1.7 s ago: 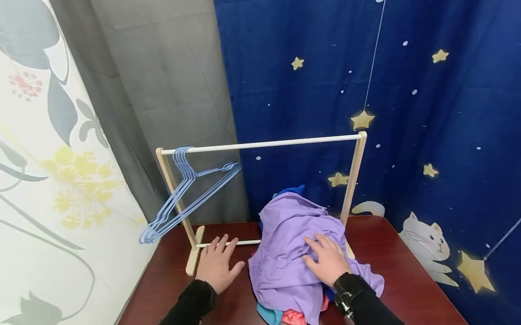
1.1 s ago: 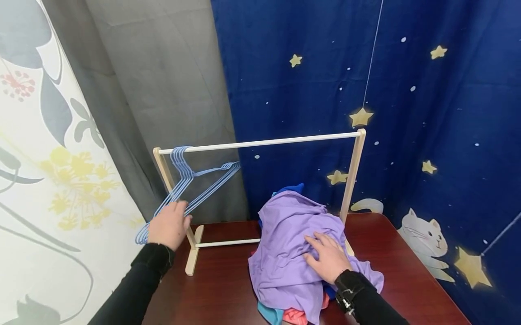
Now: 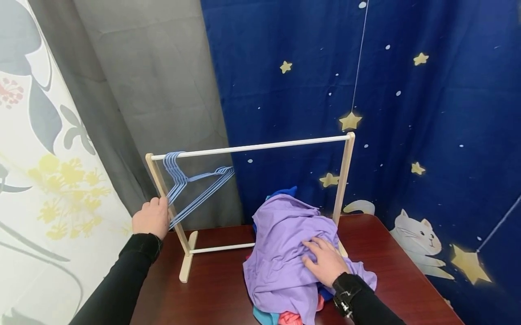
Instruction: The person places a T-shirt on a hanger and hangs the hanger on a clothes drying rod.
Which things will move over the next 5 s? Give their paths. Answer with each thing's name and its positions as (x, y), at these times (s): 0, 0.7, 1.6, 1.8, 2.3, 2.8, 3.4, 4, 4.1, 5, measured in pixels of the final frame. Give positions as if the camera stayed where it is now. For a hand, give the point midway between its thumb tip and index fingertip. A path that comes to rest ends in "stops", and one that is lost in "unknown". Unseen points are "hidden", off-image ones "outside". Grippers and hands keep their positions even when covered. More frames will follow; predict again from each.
light blue wire hanger: hidden (190, 199) (191, 188) (194, 193) (215, 215) (227, 227) (230, 225) (234, 224) (235, 224) (250, 225)
left hand: (168, 208) (182, 221) (180, 223) (184, 228) (202, 250) (214, 259) (218, 253) (220, 253) (221, 254) (233, 254)
right hand: (307, 251) (309, 251) (313, 255) (315, 256) (316, 261) (303, 256) (270, 221) (270, 223) (272, 225) (295, 219)

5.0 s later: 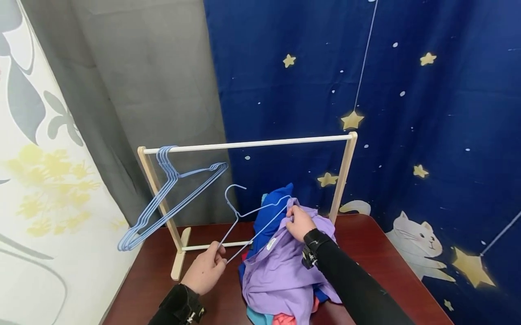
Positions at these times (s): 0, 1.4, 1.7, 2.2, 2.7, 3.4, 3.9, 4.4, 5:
purple T-shirt: (287, 266) (293, 267) stops
light blue wire hanger: (247, 226) (258, 242) (259, 240) (264, 238) (271, 231) (275, 225) (284, 226) (289, 225) (294, 221)
left hand: (229, 256) (239, 276) (242, 273) (247, 272) (259, 266) (269, 260) (273, 256) (266, 287) (249, 289)
right hand: (293, 220) (306, 209) (298, 214) (295, 215) (286, 217) (275, 217) (284, 216) (291, 214) (298, 211)

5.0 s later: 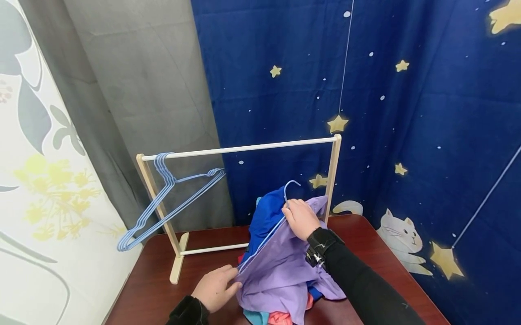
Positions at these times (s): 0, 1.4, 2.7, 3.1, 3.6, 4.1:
purple T-shirt: (285, 264) (286, 265) (293, 264) (298, 261) (296, 254) (297, 253)
left hand: (243, 285) (256, 254) (266, 249) (262, 251) (254, 249) (254, 249)
right hand: (288, 210) (279, 215) (286, 215) (306, 209) (330, 200) (334, 200)

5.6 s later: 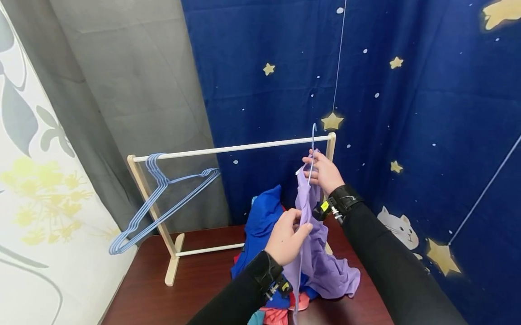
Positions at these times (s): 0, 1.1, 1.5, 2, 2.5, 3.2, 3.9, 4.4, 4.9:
purple T-shirt: (315, 246) (319, 224) (315, 222) stops
light blue wire hanger: (311, 176) (326, 178) stops
light blue wire hanger: hidden hidden hidden hidden hidden hidden (173, 197) (181, 195) (184, 193)
left hand: (313, 222) (342, 231) (317, 240) (253, 244) (194, 239) (144, 212) (161, 223) (170, 224) (176, 229)
right hand: (316, 156) (333, 175) (321, 182) (283, 223) (287, 236) (291, 239) (291, 242) (289, 244) (279, 247)

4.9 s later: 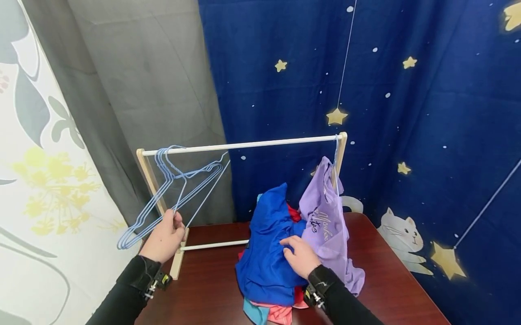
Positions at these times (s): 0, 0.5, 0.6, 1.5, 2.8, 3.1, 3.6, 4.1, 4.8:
royal blue T-shirt: (269, 248) (269, 248) (262, 247) (263, 245) (268, 254) (266, 256) (268, 261) (271, 262) (275, 264)
light blue wire hanger: (193, 190) (200, 208) (207, 213) (224, 228) (240, 238) (244, 235) (256, 232) (255, 232) (260, 221)
left hand: (184, 226) (191, 247) (194, 251) (211, 262) (217, 275) (225, 273) (236, 269) (237, 267) (250, 254)
right hand: (286, 246) (259, 237) (256, 237) (269, 228) (284, 209) (275, 209) (271, 214) (266, 216) (257, 217)

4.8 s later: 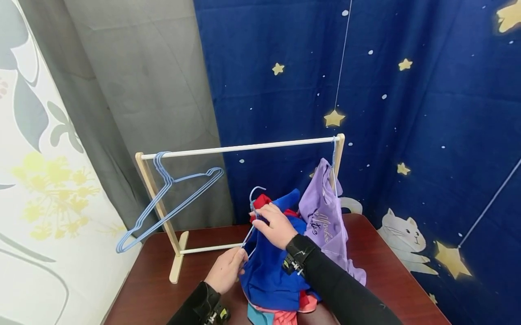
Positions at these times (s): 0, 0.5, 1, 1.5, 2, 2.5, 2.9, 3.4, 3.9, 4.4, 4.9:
royal blue T-shirt: (273, 262) (274, 263) (274, 260) (274, 257) (274, 257) (273, 258) (271, 262) (273, 257) (271, 253) (271, 252) (271, 248)
light blue wire hanger: (260, 223) (268, 223) (274, 216) (283, 212) (288, 211) (276, 217) (270, 224) (277, 220) (275, 217) (269, 217) (262, 214)
left hand: (249, 256) (244, 250) (250, 273) (240, 273) (237, 267) (252, 249) (265, 237) (259, 247) (252, 252) (242, 254) (238, 253)
right hand: (257, 218) (266, 212) (272, 205) (283, 199) (288, 200) (274, 207) (266, 214) (275, 210) (287, 198) (311, 196) (311, 191)

